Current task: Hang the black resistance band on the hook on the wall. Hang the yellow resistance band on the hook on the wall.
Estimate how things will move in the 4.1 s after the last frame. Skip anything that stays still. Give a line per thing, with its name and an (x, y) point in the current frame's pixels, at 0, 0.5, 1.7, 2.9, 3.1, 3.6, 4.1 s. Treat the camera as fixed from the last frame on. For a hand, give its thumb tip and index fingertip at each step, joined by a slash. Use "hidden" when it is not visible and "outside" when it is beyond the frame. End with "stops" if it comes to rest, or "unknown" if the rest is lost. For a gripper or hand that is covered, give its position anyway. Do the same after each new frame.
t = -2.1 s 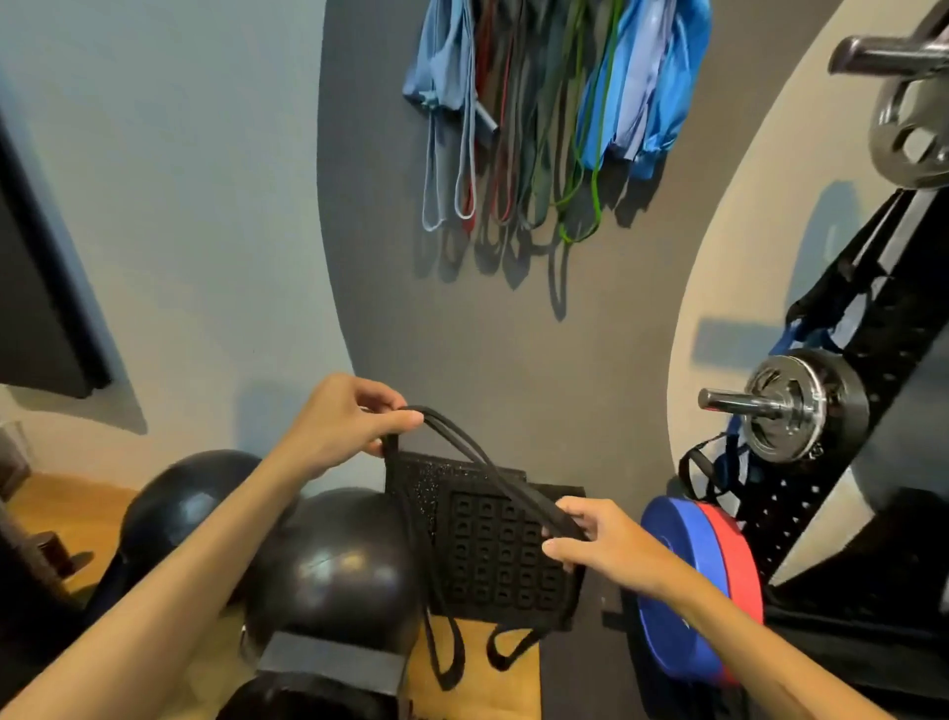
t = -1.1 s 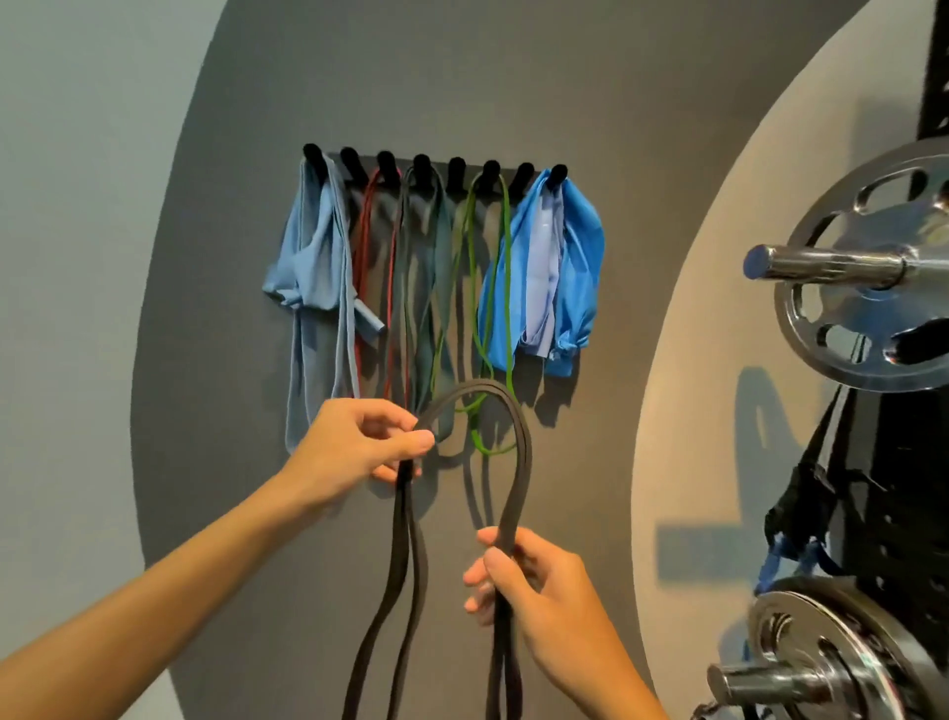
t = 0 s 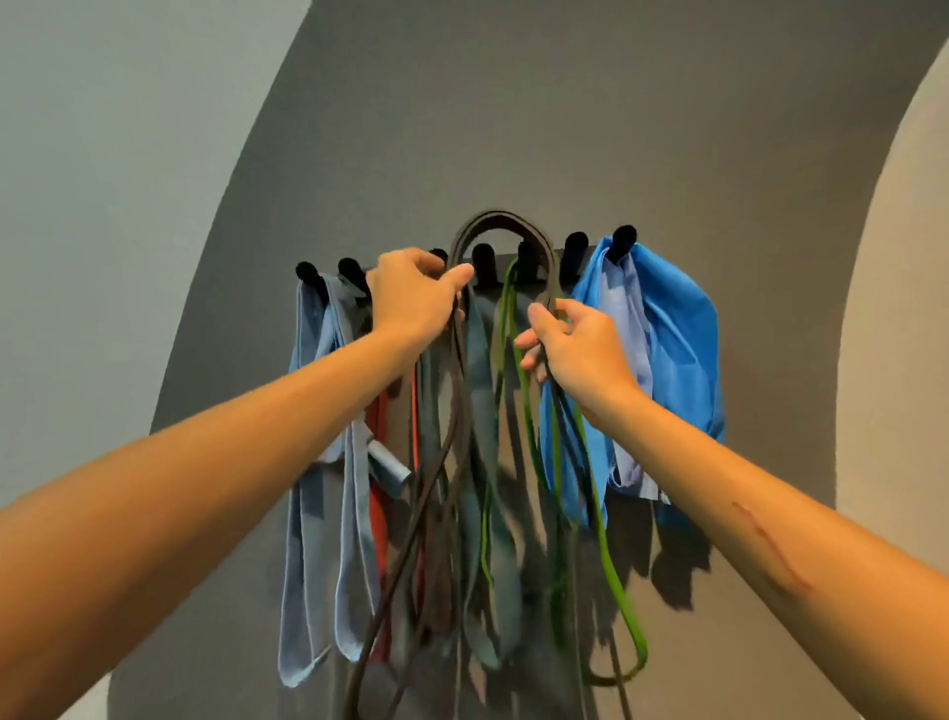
black resistance band: (501, 221) (483, 371) hidden hidden hidden hidden hidden
left hand: (475, 256)/(458, 277) (475, 299)/(461, 283) unknown
right hand: (531, 309)/(532, 310) (506, 352)/(512, 324) unknown

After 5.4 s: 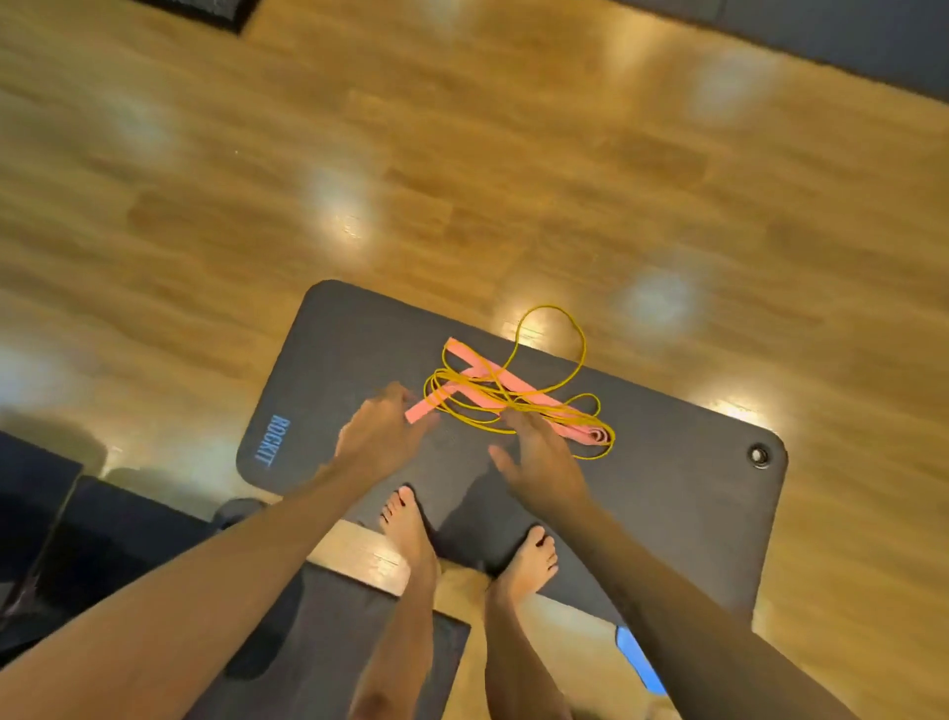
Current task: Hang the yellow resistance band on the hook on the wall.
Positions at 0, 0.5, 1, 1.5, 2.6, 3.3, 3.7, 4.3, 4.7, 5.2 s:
yellow resistance band: (519, 398) (519, 398) (507, 402) (499, 373) hidden hidden hidden hidden hidden hidden
left hand: (436, 414)/(410, 407) (445, 391)/(434, 406) (446, 406)/(451, 412) (459, 381)/(432, 341) unknown
right hand: (494, 446)/(501, 408) (458, 415)/(462, 396) (453, 432)/(456, 424) (517, 383)/(521, 396) unknown

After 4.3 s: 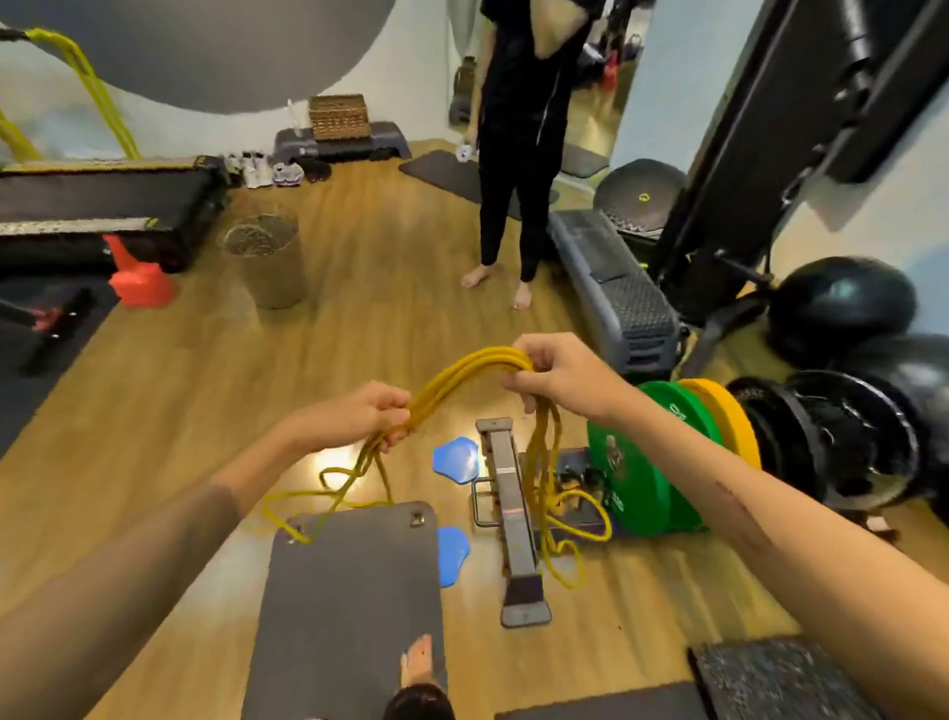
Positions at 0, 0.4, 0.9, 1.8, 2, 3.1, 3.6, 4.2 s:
yellow resistance band: (467, 365) (653, 315) outside outside outside outside outside outside
left hand: (409, 418)/(408, 433) (589, 327)/(581, 338) outside outside outside outside outside outside
right hand: (507, 388)/(515, 386) (703, 352)/(707, 347) outside outside outside outside outside outside

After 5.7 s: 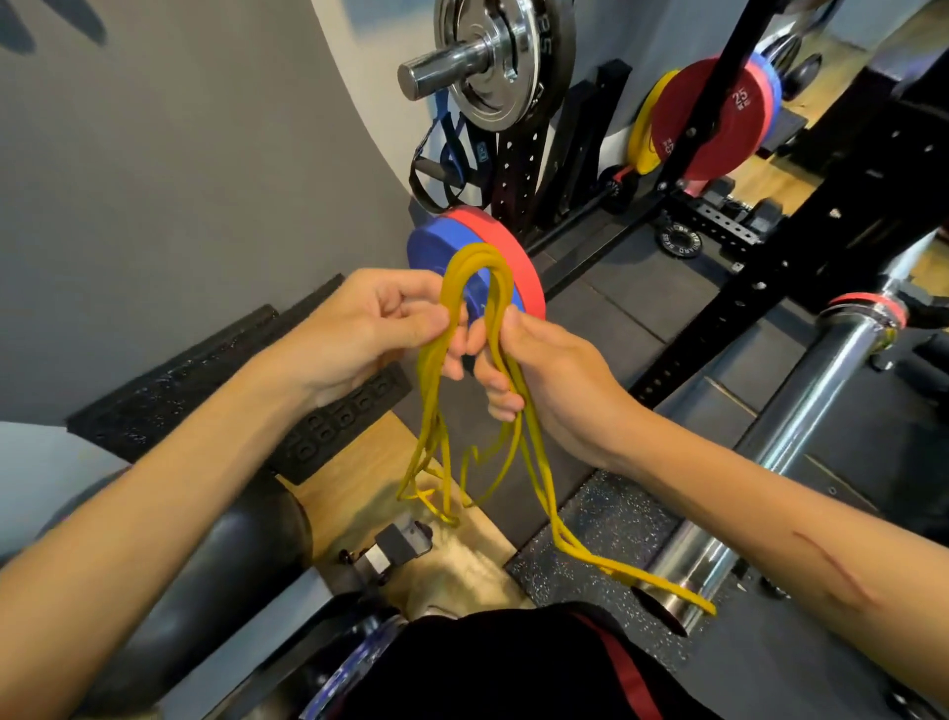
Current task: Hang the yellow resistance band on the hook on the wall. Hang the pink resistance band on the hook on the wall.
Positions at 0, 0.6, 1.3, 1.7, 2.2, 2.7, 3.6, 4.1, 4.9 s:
yellow resistance band: (477, 263) (405, 246) (460, 347) (506, 312) (443, 273) (105, 64) hidden hidden hidden
left hand: (468, 324)/(468, 326) (351, 252)/(363, 271) (399, 335)/(400, 346) (450, 334)/(448, 345) (355, 309)/(362, 324) outside/(90, 199) unknown
right hand: (498, 309)/(466, 348) (454, 340)/(448, 369) (545, 568)/(574, 589) (471, 548)/(478, 570) (396, 451)/(401, 485) (189, 181)/(238, 234) unknown

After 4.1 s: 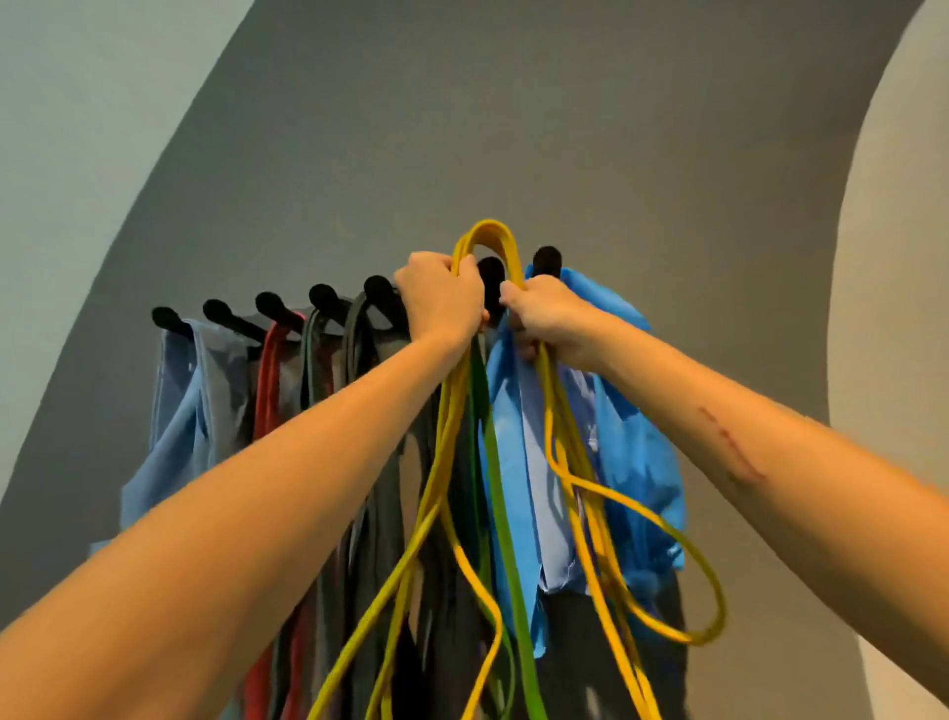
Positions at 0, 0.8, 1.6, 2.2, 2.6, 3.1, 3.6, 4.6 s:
yellow resistance band: (488, 233) (463, 529) hidden hidden hidden hidden hidden hidden
left hand: (464, 255)/(472, 296) outside/(193, 644) unknown
right hand: (504, 283)/(508, 304) (235, 700)/(293, 554) unknown

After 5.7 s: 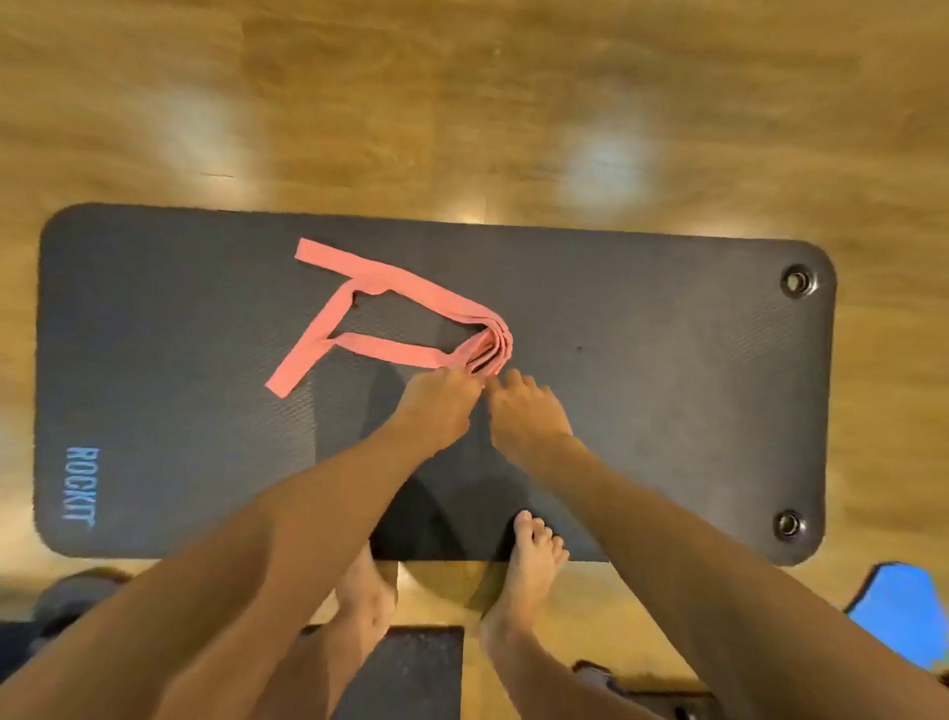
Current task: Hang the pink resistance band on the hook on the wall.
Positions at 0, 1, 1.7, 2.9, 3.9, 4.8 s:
pink resistance band: (415, 319) (687, 317) hidden hidden hidden hidden
left hand: (460, 399)/(477, 380) (781, 375)/(920, 302) unknown

